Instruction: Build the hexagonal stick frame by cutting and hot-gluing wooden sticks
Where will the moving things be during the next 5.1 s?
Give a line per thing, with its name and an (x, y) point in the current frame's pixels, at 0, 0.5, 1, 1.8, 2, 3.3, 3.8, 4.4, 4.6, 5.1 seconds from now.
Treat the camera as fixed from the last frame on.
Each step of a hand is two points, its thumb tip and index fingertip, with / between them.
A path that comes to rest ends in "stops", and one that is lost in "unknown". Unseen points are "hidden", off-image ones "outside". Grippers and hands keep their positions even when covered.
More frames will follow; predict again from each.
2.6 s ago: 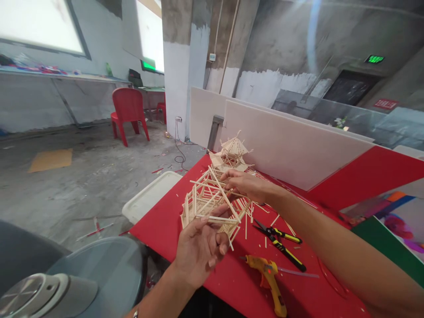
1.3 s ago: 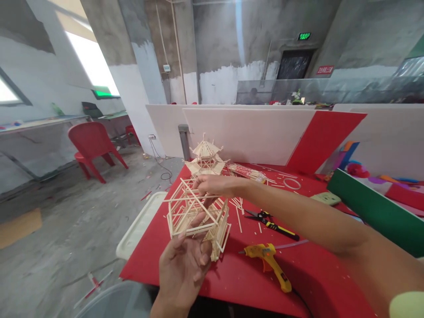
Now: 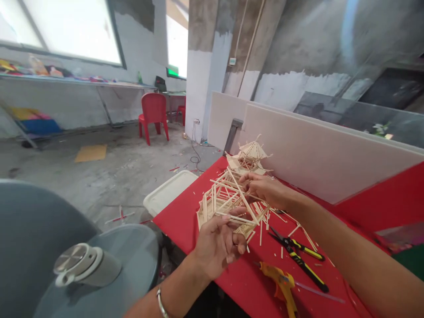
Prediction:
left hand: (229, 217)/(245, 207) (228, 219)/(247, 210) (227, 220)/(243, 209) (229, 219)/(248, 213) (229, 218)/(248, 213) (229, 219)/(252, 214) (228, 219)/(250, 214) (229, 219)/(249, 212) (229, 218)/(245, 212) (230, 223)/(244, 212)

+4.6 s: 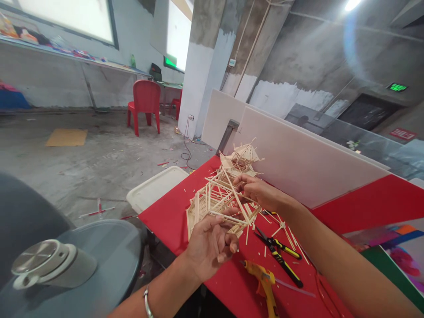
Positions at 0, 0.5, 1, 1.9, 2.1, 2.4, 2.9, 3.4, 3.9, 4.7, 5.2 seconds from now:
hexagonal wooden stick frame: (219, 203) (216, 208) (215, 209) (216, 208) (217, 207) (217, 206) (217, 207) (217, 208) (215, 209) (213, 211) (212, 208)

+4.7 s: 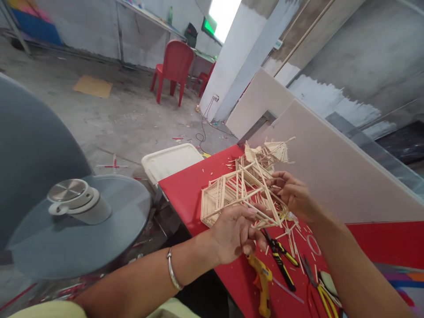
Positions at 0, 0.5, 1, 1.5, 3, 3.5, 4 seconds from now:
hexagonal wooden stick frame: (238, 197) (239, 194) (248, 193) (254, 196) (256, 201) (262, 205) (259, 206)
left hand: (254, 214)/(272, 210) (255, 212)/(270, 208) (256, 208)/(265, 204) (250, 206)/(262, 198) (238, 210)/(260, 205) (252, 229)/(254, 222) (230, 230)/(225, 226)
right hand: (281, 194)/(275, 177) (281, 193)/(275, 176) (279, 190)/(273, 174) (277, 187)/(275, 172) (272, 185)/(269, 171) (282, 189)/(284, 177) (278, 190)/(282, 182)

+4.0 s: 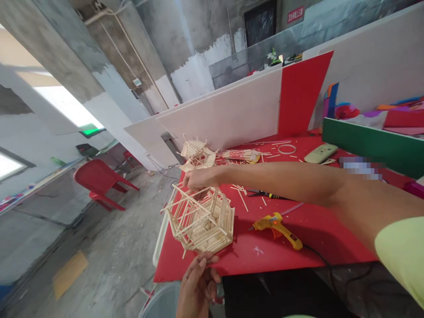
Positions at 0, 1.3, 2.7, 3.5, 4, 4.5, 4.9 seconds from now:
hexagonal wooden stick frame: (201, 219) (201, 220) (201, 219) (201, 219) (195, 226) (195, 221) (196, 216)
left hand: (206, 259)/(211, 253) (210, 262)/(215, 256) (216, 262)/(220, 260) (214, 263)/(210, 258) (192, 252)/(190, 246) (182, 232)/(183, 231) (166, 246)/(167, 245)
right hand: (198, 195)/(192, 189) (196, 196)/(188, 193) (195, 181)/(187, 176) (211, 189)/(212, 192) (214, 208)/(215, 210) (209, 231)/(207, 223) (234, 229)/(231, 226)

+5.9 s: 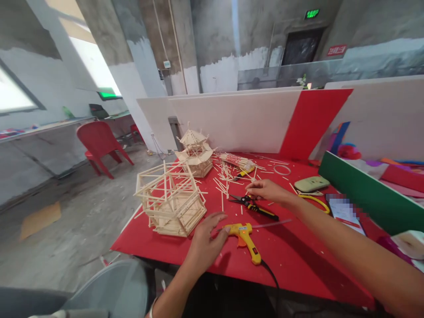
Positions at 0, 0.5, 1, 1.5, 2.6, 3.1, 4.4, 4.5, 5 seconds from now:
thin wooden stick: hidden hidden hidden hidden (169, 194) (168, 199) (193, 172) (193, 167) (193, 166)
left hand: (227, 227)/(229, 216) (229, 214)/(228, 207) (226, 213)/(226, 207) (218, 219)/(219, 212) (147, 225)/(155, 213) (156, 213)/(164, 205) (173, 220)/(170, 214) (168, 218)/(165, 213) (146, 223)/(145, 218)
right hand: (247, 192)/(246, 192) (235, 189)/(235, 189) (227, 187)/(230, 184) (224, 184)/(227, 181) (175, 187)/(179, 183) (175, 186)/(178, 185) (182, 157)/(185, 159) (187, 158)/(188, 159) (192, 161)/(198, 165)

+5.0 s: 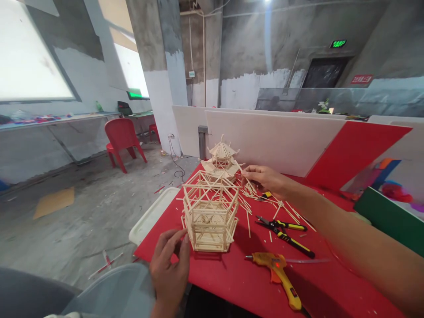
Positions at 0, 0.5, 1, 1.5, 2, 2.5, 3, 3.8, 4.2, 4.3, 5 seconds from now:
thin wooden stick: (239, 182) (221, 207) (211, 203) (207, 201) (207, 199) (203, 196) (210, 184) (211, 183) (212, 183) stops
left hand: (192, 237)/(191, 230) (217, 234)/(218, 228) (218, 228)/(217, 216) (223, 222)/(221, 213) (219, 227)/(217, 218) (194, 212)/(196, 210) (202, 179)/(206, 179) (205, 174)/(209, 175) (206, 176)/(212, 177) (206, 177)/(214, 178) (209, 180)/(214, 185)
right hand: (239, 176)/(243, 182) (225, 203)/(232, 203) (217, 199)/(220, 196) (216, 200)/(219, 197) (217, 200)/(219, 198) (217, 200)/(220, 197) (215, 198)/(220, 196) (215, 197)/(221, 195) (217, 198)/(220, 196) stops

